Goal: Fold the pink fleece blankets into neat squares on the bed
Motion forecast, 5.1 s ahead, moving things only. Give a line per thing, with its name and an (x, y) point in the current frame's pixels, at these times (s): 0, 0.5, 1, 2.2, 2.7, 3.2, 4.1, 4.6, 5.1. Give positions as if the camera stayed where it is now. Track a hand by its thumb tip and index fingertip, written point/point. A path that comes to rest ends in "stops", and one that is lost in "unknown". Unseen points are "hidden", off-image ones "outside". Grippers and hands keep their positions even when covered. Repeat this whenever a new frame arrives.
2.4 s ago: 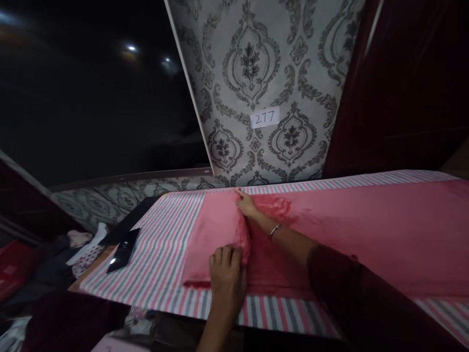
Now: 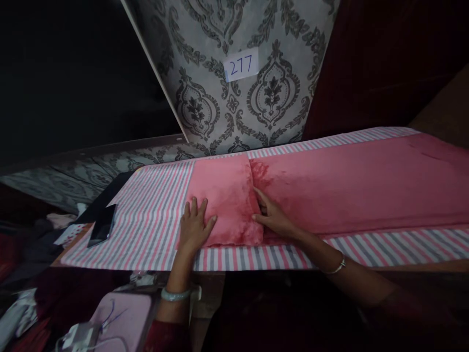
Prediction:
left hand: (215, 216)/(205, 201) (213, 220)/(210, 208) (225, 242)/(225, 226) (210, 237)/(215, 231) (196, 240)/(198, 230) (190, 239)/(195, 237) (245, 236)/(255, 223) (247, 235)/(256, 223) (244, 232)/(253, 226)
right hand: (252, 218)/(252, 187) (262, 233)/(255, 216) (259, 233)/(250, 228) (263, 230)/(254, 232) (263, 231)/(251, 229) (264, 232)/(251, 231) (264, 194)/(258, 191) (243, 164)/(242, 156) (246, 165)/(243, 158)

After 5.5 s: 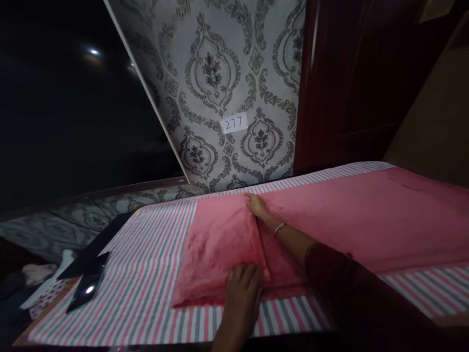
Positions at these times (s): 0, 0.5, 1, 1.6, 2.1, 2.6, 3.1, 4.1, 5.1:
left hand: (253, 282)/(263, 270) (258, 284)/(264, 271) (226, 280)/(219, 259) (235, 224)/(238, 214) (247, 214)/(247, 203) (245, 210)/(245, 200) (228, 215)/(222, 205) (218, 238)/(213, 224) (239, 255)/(238, 234)
right hand: (248, 200)/(244, 193) (234, 234)/(232, 216) (243, 275)/(239, 248) (234, 287)/(225, 258) (234, 290)/(225, 260) (236, 286)/(227, 259) (235, 233)/(235, 217) (236, 233)/(236, 217) (238, 247)/(240, 223)

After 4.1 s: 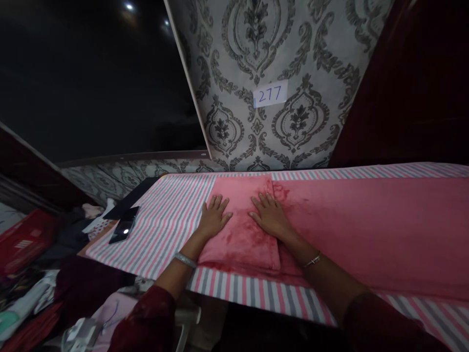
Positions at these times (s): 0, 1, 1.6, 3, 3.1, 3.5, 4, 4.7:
pink fleece blanket: (312, 225) (316, 226) (319, 226) stops
left hand: (231, 213)/(229, 200) (250, 233)/(252, 214) (221, 244)/(223, 225) (214, 258)/(226, 248) (213, 260)/(224, 246) (245, 278)/(249, 248) (242, 276)/(246, 248) (253, 210)/(258, 198)
right hand: (250, 213)/(253, 198) (250, 226)/(256, 205) (257, 263)/(248, 230) (280, 266)/(266, 259) (279, 267)/(265, 257) (264, 278)/(252, 253) (265, 277)/(252, 251) (257, 257)/(249, 234)

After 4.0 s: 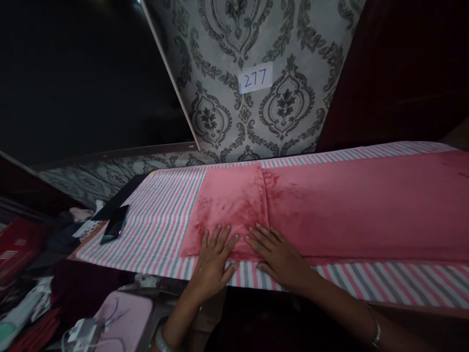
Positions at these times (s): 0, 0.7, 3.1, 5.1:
pink fleece blanket: (305, 209) (308, 209) (283, 197) (299, 201)
left hand: (235, 261)/(238, 235) (243, 199)/(248, 187) (252, 171)/(254, 164) (320, 164)/(320, 163)
right hand: (257, 260)/(244, 238) (249, 243)/(240, 221) (411, 198)/(429, 177) outside

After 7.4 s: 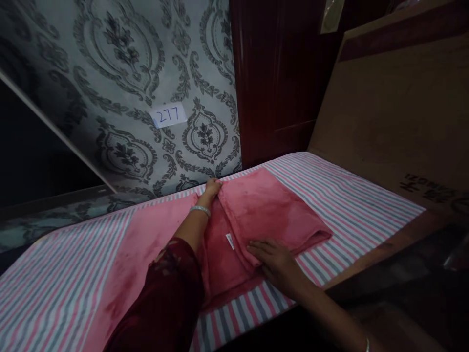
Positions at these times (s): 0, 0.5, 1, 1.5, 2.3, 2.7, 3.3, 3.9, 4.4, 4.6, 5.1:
pink fleece blanket: (218, 244) (223, 234) (218, 232) (218, 230) (217, 234) (216, 237) (215, 235) (216, 234) (217, 240) stops
right hand: (267, 260)/(245, 249) (260, 259)/(247, 244) (322, 230)/(328, 214) (327, 228)/(311, 208) (326, 231)/(314, 213) (325, 214)/(318, 197) (274, 214)/(269, 198) (260, 195)/(260, 185) (253, 182)/(254, 175) stops

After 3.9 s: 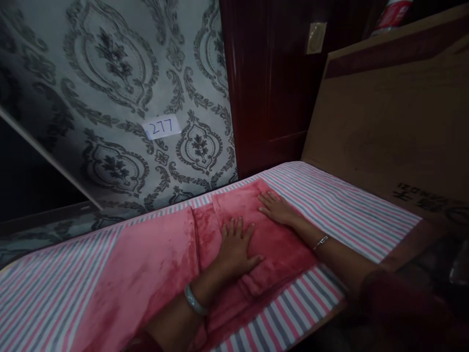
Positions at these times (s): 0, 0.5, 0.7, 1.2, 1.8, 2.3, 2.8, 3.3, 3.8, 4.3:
pink fleece blanket: (213, 252) (213, 259) stops
left hand: (263, 258)/(253, 225) (242, 213)/(230, 200) (242, 215)/(230, 202) (226, 203)/(217, 196) (217, 200)/(217, 199) (216, 199)/(216, 200) (220, 199)/(219, 196) (219, 197)/(220, 197) (223, 194)/(216, 187) (261, 212)/(249, 199)
right hand: (258, 207)/(257, 196) (250, 194)/(250, 186) stops

